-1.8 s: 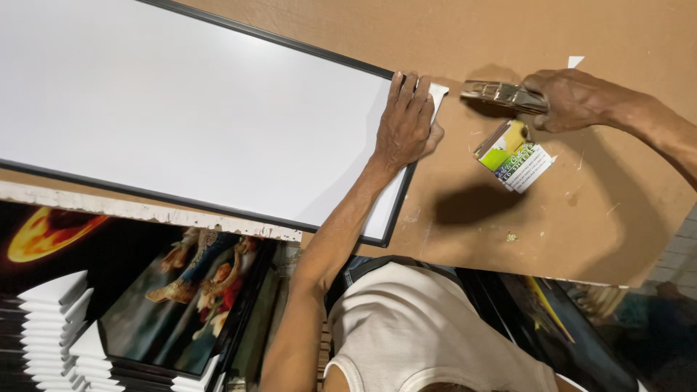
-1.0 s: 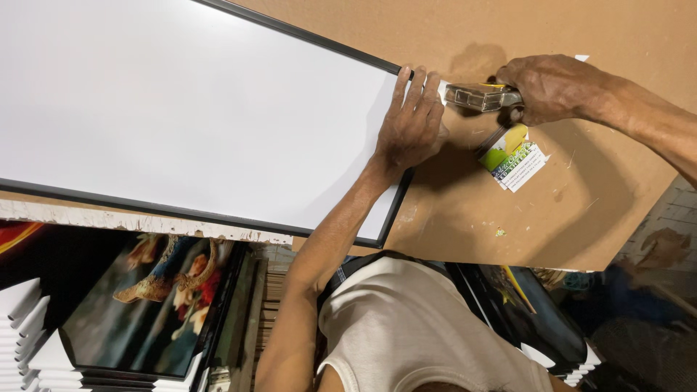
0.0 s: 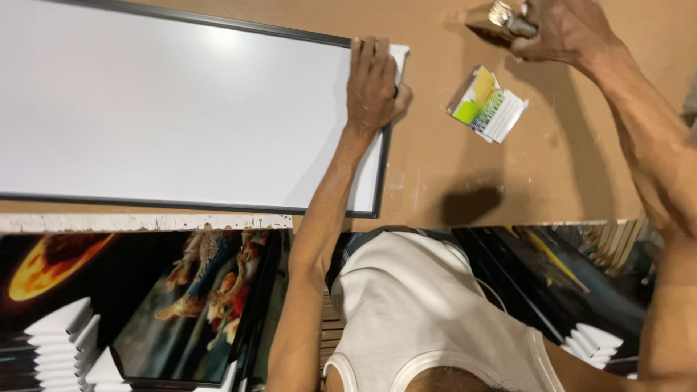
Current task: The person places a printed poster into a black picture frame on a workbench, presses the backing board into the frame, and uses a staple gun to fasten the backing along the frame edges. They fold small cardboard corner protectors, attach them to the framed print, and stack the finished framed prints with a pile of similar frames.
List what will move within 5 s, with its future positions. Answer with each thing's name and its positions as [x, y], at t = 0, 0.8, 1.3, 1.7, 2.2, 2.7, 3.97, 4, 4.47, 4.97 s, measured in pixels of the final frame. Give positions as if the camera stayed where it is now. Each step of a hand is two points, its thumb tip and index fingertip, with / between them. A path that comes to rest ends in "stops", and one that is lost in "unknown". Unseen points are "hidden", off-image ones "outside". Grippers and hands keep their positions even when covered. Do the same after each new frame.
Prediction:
metal staple gun with yellow trim: [505, 24] [540, 75] hidden hidden hidden hidden hidden hidden hidden hidden
printed cardboard corner protector: [399, 56] [402, 84] hidden hidden hidden hidden hidden hidden hidden hidden
printed cardboard corner protector: hidden [501, 125] [427, 228] [416, 227] [405, 230] [382, 213] [377, 210] [377, 210] [380, 208] [370, 213]
left hand: [398, 83]/[389, 60] [425, 180]/[423, 166] [419, 232]/[418, 220] [354, 234]/[349, 230] [404, 267]/[404, 256] [365, 237]/[363, 226] [361, 230]/[359, 224] [361, 231]/[359, 224] [359, 231]/[358, 218] [353, 229]/[352, 220]
right hand: [529, 50]/[545, 36] [507, 149]/[530, 119] [433, 221]/[438, 193] [434, 218]/[430, 207] [424, 221]/[420, 208] [397, 203]/[400, 196] [393, 205]/[391, 190] [393, 206]/[391, 190] [392, 210]/[386, 187] [380, 200]/[377, 193]

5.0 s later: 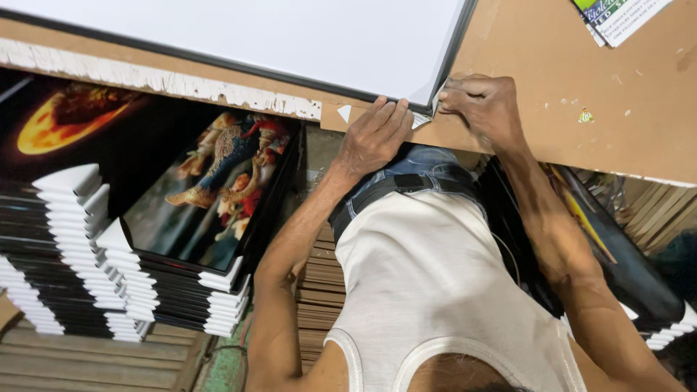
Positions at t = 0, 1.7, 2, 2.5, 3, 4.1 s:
long black picture frame with white backing: [267, 33] [267, 33] [267, 33] [267, 33] [267, 33] outside
metal staple gun with yellow trim: hidden [590, 22] [442, 150] [424, 147] [423, 150] [540, 135]
printed cardboard corner protector: [429, 109] [417, 103] [410, 111] [406, 109] [406, 113] [432, 101]
left hand: [404, 124]/[407, 112] [393, 108]/[405, 114] [386, 105]/[409, 116] [386, 105]/[400, 111] [382, 109]/[402, 111] [390, 110]/[390, 92]
right hand: [445, 95]/[443, 87] [582, 76]/[588, 38] [447, 187]/[454, 160] [422, 183]/[433, 155] [419, 172]/[430, 160] [442, 48]/[446, 32]

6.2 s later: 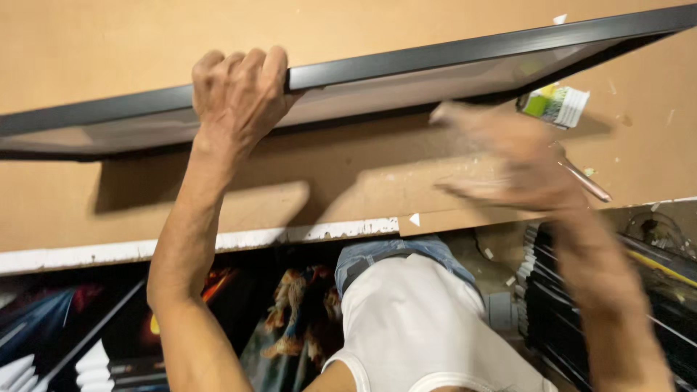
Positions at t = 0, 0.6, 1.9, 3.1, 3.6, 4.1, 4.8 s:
long black picture frame with white backing: [338, 96] [272, 87] [317, 132] stops
printed cardboard corner protector: hidden hidden [128, 199] [129, 177] stops
printed cardboard corner protector: hidden hidden [548, 106] [500, 49] [487, 61] [458, 69] [457, 68]
left hand: [309, 88]/[262, 70] [234, 75]/[179, 66] [299, 76]/[280, 80] unknown
right hand: [477, 154]/[470, 137] [402, 77]/outside [555, 137]/[567, 92] [516, 57]/[519, 57] [495, 77]/[496, 67] [467, 85]/[462, 83] [461, 86]/[458, 94]

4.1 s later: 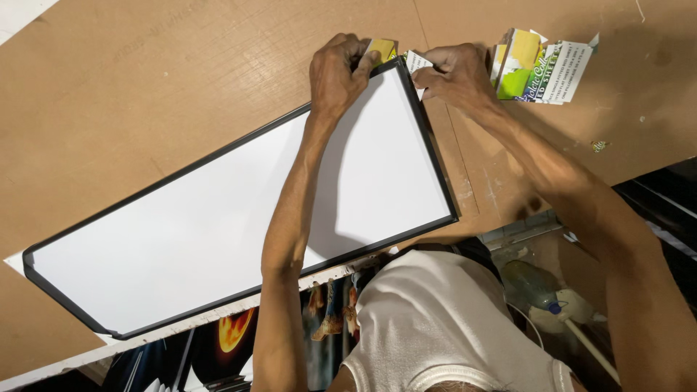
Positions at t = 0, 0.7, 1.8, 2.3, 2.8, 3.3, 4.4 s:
metal staple gun with yellow trim: [552, 174] [552, 174] [552, 174] [568, 169] [474, 27] [456, 26] [539, 20]
printed cardboard corner protector: [400, 58] [394, 65] [402, 65] [400, 61] [400, 62] [396, 65] [397, 86]
left hand: [373, 54]/[368, 56] [385, 68]/[383, 62] [422, 76]/[405, 73] [422, 69]/[412, 66] [433, 71]/[418, 65] [433, 72]/[419, 65] [427, 101]/[416, 92]
right hand: [419, 73]/[414, 65] [411, 79]/[411, 87] [488, 104]/[495, 75] [570, 180]/[559, 156] [531, 26]/[508, 2] [505, 13]/outside unknown

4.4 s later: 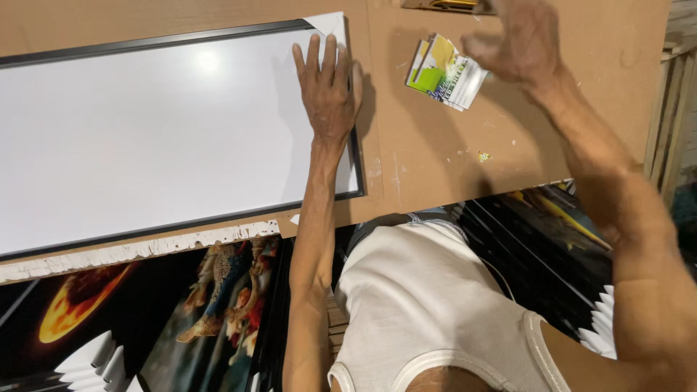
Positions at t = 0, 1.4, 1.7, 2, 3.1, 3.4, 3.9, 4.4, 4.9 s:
printed cardboard corner protector: hidden [420, 164] [419, 185] [393, 201] [361, 182] [360, 182] [367, 177] [350, 173] [342, 167]
left hand: [353, 65]/[345, 52] [406, 164]/[404, 165] [408, 227]/[404, 207] [387, 231]/[388, 219] [347, 199]/[342, 189] [346, 199]/[342, 189] [349, 199]/[348, 185] [338, 197]/[342, 186] [339, 173]/[334, 170]

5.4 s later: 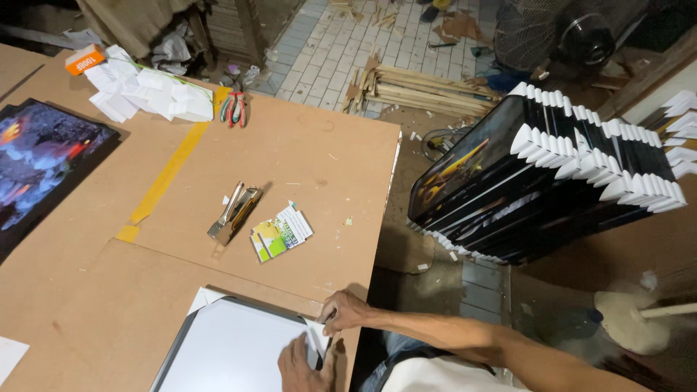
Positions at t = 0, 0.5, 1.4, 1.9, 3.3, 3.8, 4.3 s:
metal staple gun with yellow trim: [235, 213] [235, 213] hidden hidden [348, 309] [310, 274] [323, 236]
left hand: [329, 347]/[304, 333] [332, 344]/[313, 314] [328, 344]/[321, 327] [336, 341]/[326, 323] [328, 334]/[327, 328] [327, 337]/[316, 331] [367, 200]/[362, 201]

